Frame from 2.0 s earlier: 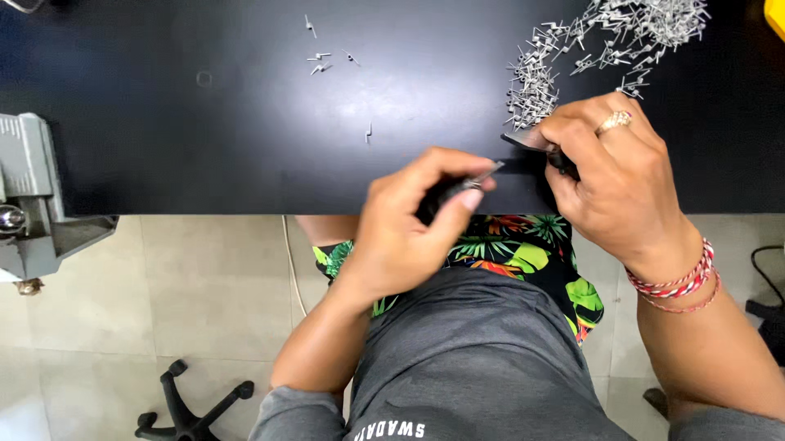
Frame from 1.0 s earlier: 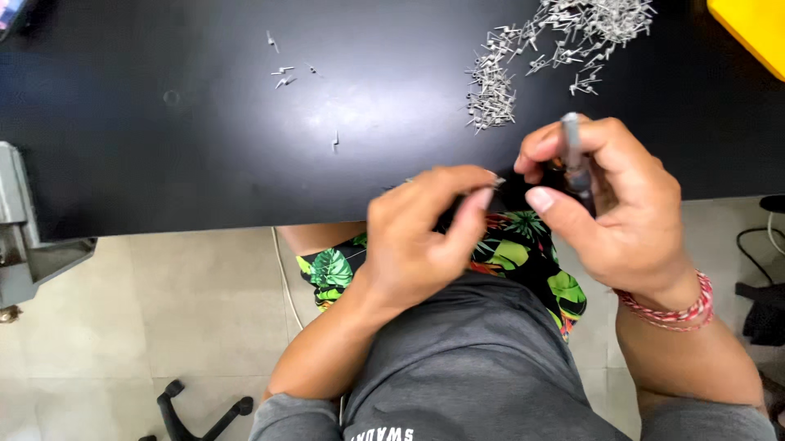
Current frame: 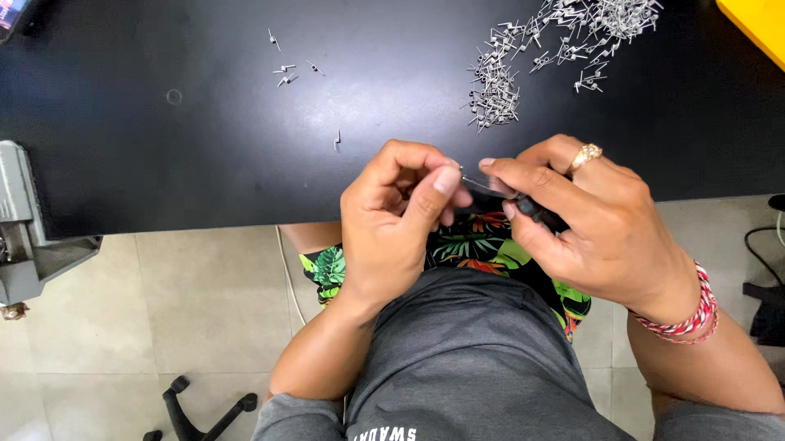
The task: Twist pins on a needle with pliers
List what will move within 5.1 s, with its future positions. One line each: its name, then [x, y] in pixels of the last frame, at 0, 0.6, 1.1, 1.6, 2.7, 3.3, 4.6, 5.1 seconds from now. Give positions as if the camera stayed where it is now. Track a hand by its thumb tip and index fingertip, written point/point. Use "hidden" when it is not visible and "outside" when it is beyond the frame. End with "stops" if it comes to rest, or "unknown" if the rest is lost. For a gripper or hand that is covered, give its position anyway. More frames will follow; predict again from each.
black-handled pliers: [515, 198] [517, 214] [530, 213] [522, 217] [511, 270] [511, 221] [528, 222] [497, 222]
needle tool with black handle: [429, 198] [429, 214] [431, 223] [428, 223] [426, 281] [421, 245] [411, 245] [397, 237]
small coiled metal pin: [461, 170] [456, 189] [448, 193] [462, 206] [446, 294] [433, 214] [425, 216] [419, 218]
left hand: [452, 177]/[449, 174] [457, 208]/[446, 207] [453, 201]/[446, 173] [459, 211]/[460, 204] [446, 283]/[446, 279] [427, 219]/[430, 212] [419, 221]/[427, 213] [418, 225]/[415, 216]
right hand: [516, 198]/[488, 166] [513, 214]/[491, 183] [532, 211]/[509, 179] [527, 213]/[501, 188] [524, 250]/[490, 244] [529, 221]/[492, 195] [545, 223]/[510, 197] [519, 226]/[480, 198]

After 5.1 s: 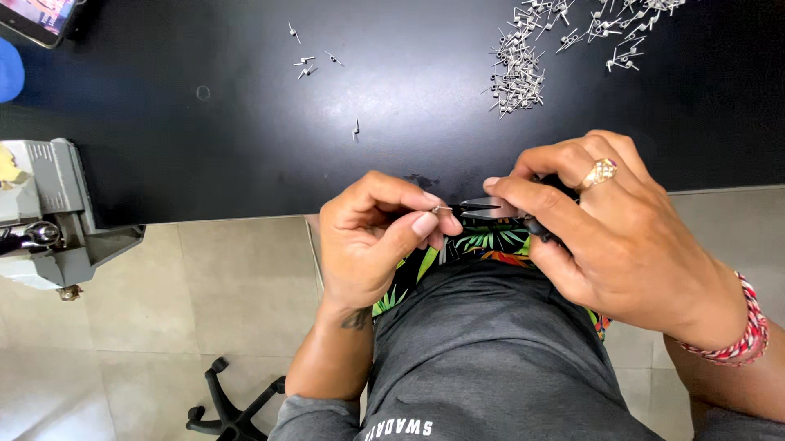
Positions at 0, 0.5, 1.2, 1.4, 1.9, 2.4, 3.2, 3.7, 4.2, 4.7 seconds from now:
black-handled pliers: [515, 213] [503, 220] [612, 133] [578, 135] [564, 124] [617, 131] [550, 178] [548, 185] [547, 199] [550, 205]
needle tool with black handle: [411, 228] [411, 229] [343, 165] [429, 168] [465, 190] [493, 191] [461, 206] [454, 189] [445, 208] [455, 220]
small coiled metal pin: [437, 209] [444, 217] [326, 96] stops
small coiled metal pin: hidden hidden hidden hidden hidden [543, 171] [487, 154] [488, 160] [487, 172] [482, 184]
left hand: [432, 216]/[429, 207] [431, 215]/[427, 210] [345, 135]/[348, 129] [432, 178]/[437, 144] [485, 187]/[504, 158] [529, 183]/[532, 175] [475, 165]/[479, 158] [475, 160]/[474, 163] [484, 193]/[475, 177] [469, 188]/[472, 179]
right hand: [539, 217]/[496, 188] [523, 225]/[493, 197] [606, 133]/[599, 122] [580, 129]/[569, 119] [567, 131]/[562, 109] [549, 164]/[584, 136] [557, 179]/[533, 155] [553, 186]/[525, 160] [554, 200]/[526, 173] [554, 204]/[525, 175]

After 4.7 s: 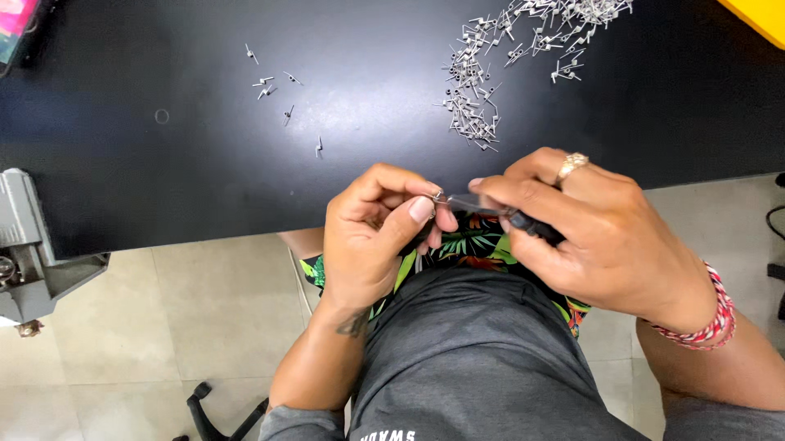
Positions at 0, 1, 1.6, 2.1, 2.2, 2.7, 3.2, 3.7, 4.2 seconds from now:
black-handled pliers: [505, 213] [510, 228] [488, 171] [471, 158] [468, 158] [537, 154] [524, 155] [501, 191] [493, 197]
needle tool with black handle: [417, 233] [375, 254] [284, 173] [401, 203] [405, 203] [435, 209] [435, 213] [411, 223] [406, 205]
small coiled metal pin: [439, 197] [408, 252] [321, 60] stops
small coiled metal pin: hidden hidden hidden hidden hidden [470, 187] [467, 194] [424, 170] [434, 175]
left hand: [428, 201]/[431, 192] [403, 248]/[400, 242] [286, 146]/[283, 143] [418, 194]/[422, 180] [419, 191]/[423, 179] [464, 199]/[467, 187] [463, 198]/[459, 182] [420, 182]/[422, 174] [427, 179]/[426, 178]
right hand: [509, 212]/[480, 186] [517, 223]/[488, 203] [511, 156]/[481, 162] [489, 152]/[468, 153] [485, 151]/[466, 152] [482, 179]/[509, 158] [479, 189]/[500, 164] [505, 188]/[477, 165] [497, 196]/[469, 174]

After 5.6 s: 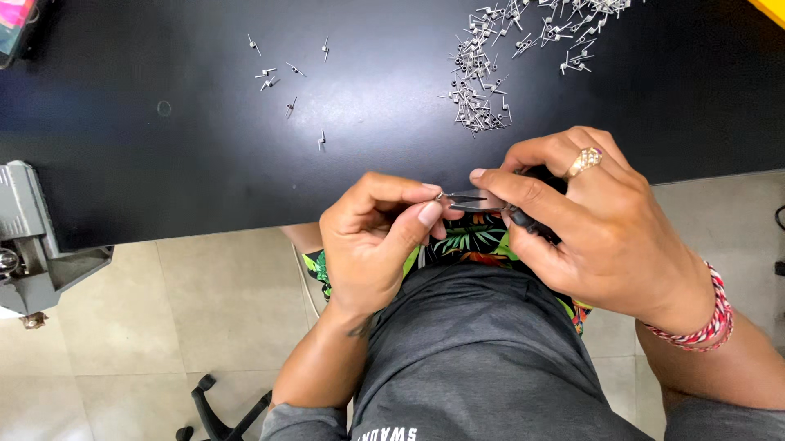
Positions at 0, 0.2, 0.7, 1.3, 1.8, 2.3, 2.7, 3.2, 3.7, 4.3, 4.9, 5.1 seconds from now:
black-handled pliers: [503, 208] [505, 210] [496, 248] [562, 134] [498, 103] [555, 126] [543, 151] [508, 184] [500, 188] [499, 203] [507, 199] [509, 203]
needle tool with black handle: [411, 220] [407, 222] [399, 247] [262, 181] [367, 186] [447, 202] [443, 207] [414, 220] [411, 198] [411, 215] [416, 228] [409, 222]
small coiled metal pin: [440, 196] [436, 202] [437, 247] [363, 145] [305, 65] stops
small coiled metal pin: hidden hidden hidden hidden hidden [486, 178] [481, 182] [436, 163] [443, 166] [437, 189] [427, 182] [432, 192]
left hand: [436, 205]/[434, 197] [432, 208]/[428, 203] [431, 248]/[428, 240] [263, 143]/[241, 134] [380, 173]/[380, 163] [474, 188]/[471, 181] [473, 189]/[464, 177] [422, 174]/[426, 168] [435, 171]/[433, 171] [436, 206]/[426, 201] [421, 192]/[422, 180] [433, 200]/[424, 179]
right hand: [513, 202]/[481, 178] [511, 202]/[482, 179] [504, 236]/[470, 221] [558, 142]/[551, 125] [515, 121]/[498, 94] [498, 162]/[521, 143] [495, 171]/[515, 156] [512, 180]/[485, 159] [506, 186]/[477, 167] [507, 201]/[474, 185] [510, 194]/[482, 171] [515, 199]/[483, 173]

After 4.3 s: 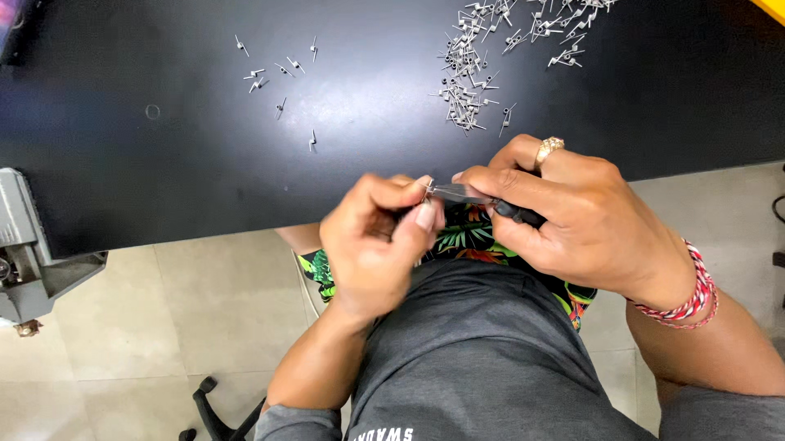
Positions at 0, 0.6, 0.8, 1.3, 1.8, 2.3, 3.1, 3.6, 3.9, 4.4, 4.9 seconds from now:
black-handled pliers: [491, 202] [499, 198] [500, 202] [492, 228] [487, 275] [511, 257] [510, 121] [554, 146] [535, 180] [490, 191] [494, 197]
needle tool with black handle: [402, 216] [407, 229] [400, 224] [394, 234] [385, 295] [381, 316] [281, 190] [442, 209] [429, 212] [413, 226] [398, 205]
small coiled metal pin: [429, 189] [418, 183] [424, 193] [434, 226] [420, 304] [405, 329] [279, 111] stops
small coiled metal pin: hidden hidden hidden hidden hidden hidden hidden [479, 191] [464, 190] [428, 174] [429, 175]
left hand: [428, 206]/[417, 202] [411, 193]/[412, 181] [424, 201]/[415, 180] [426, 227]/[425, 222] [418, 300]/[412, 284] [397, 326]/[373, 313] [297, 158]/[291, 153] [467, 201]/[468, 190] [455, 194]/[451, 182] [423, 183]/[423, 177] [432, 188]/[427, 164]
right hand: [500, 199]/[465, 185] [502, 193]/[473, 170] [507, 198]/[474, 172] [503, 219]/[470, 204] [510, 252]/[467, 246] [524, 241]/[487, 224] [511, 126]/[508, 111] [492, 179]/[520, 157] [491, 195]/[498, 170] [495, 193]/[463, 168] [506, 206]/[475, 174]

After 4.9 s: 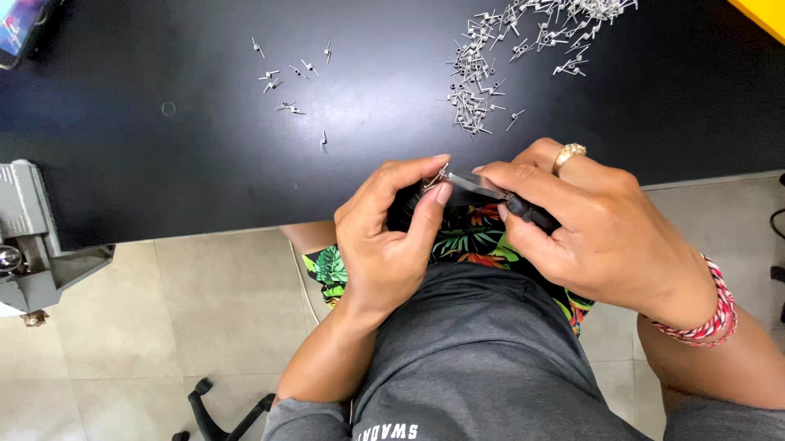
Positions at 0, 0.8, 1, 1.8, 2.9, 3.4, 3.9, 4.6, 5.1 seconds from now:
black-handled pliers: [503, 197] [507, 212] [509, 219] [532, 130] [557, 174] [545, 189] [495, 189] [490, 203] [498, 210]
needle tool with black handle: [410, 202] [415, 218] [427, 238] [293, 194] [435, 208] [416, 200] [417, 221] [396, 210] [406, 224]
small coiled metal pin: [443, 173] [449, 190] [449, 202] hidden [260, 36] stops
small coiled metal pin: hidden hidden hidden hidden [476, 180] [442, 172] [434, 171] [432, 180] [439, 189]
left hand: [443, 186]/[440, 164] [448, 211]/[439, 206] [446, 218]/[433, 217] [308, 168]/[277, 111] [458, 194]/[458, 179] [434, 182]/[435, 171] [427, 182]/[428, 174] [422, 184]/[423, 185] [437, 207]/[428, 203]
right hand: [514, 206]/[485, 174] [512, 218]/[487, 193] [516, 222]/[484, 203] [547, 126]/[525, 121] [509, 189]/[521, 171] [506, 195]/[512, 179] [504, 190]/[476, 171] [502, 212]/[473, 187] [507, 211]/[480, 196]

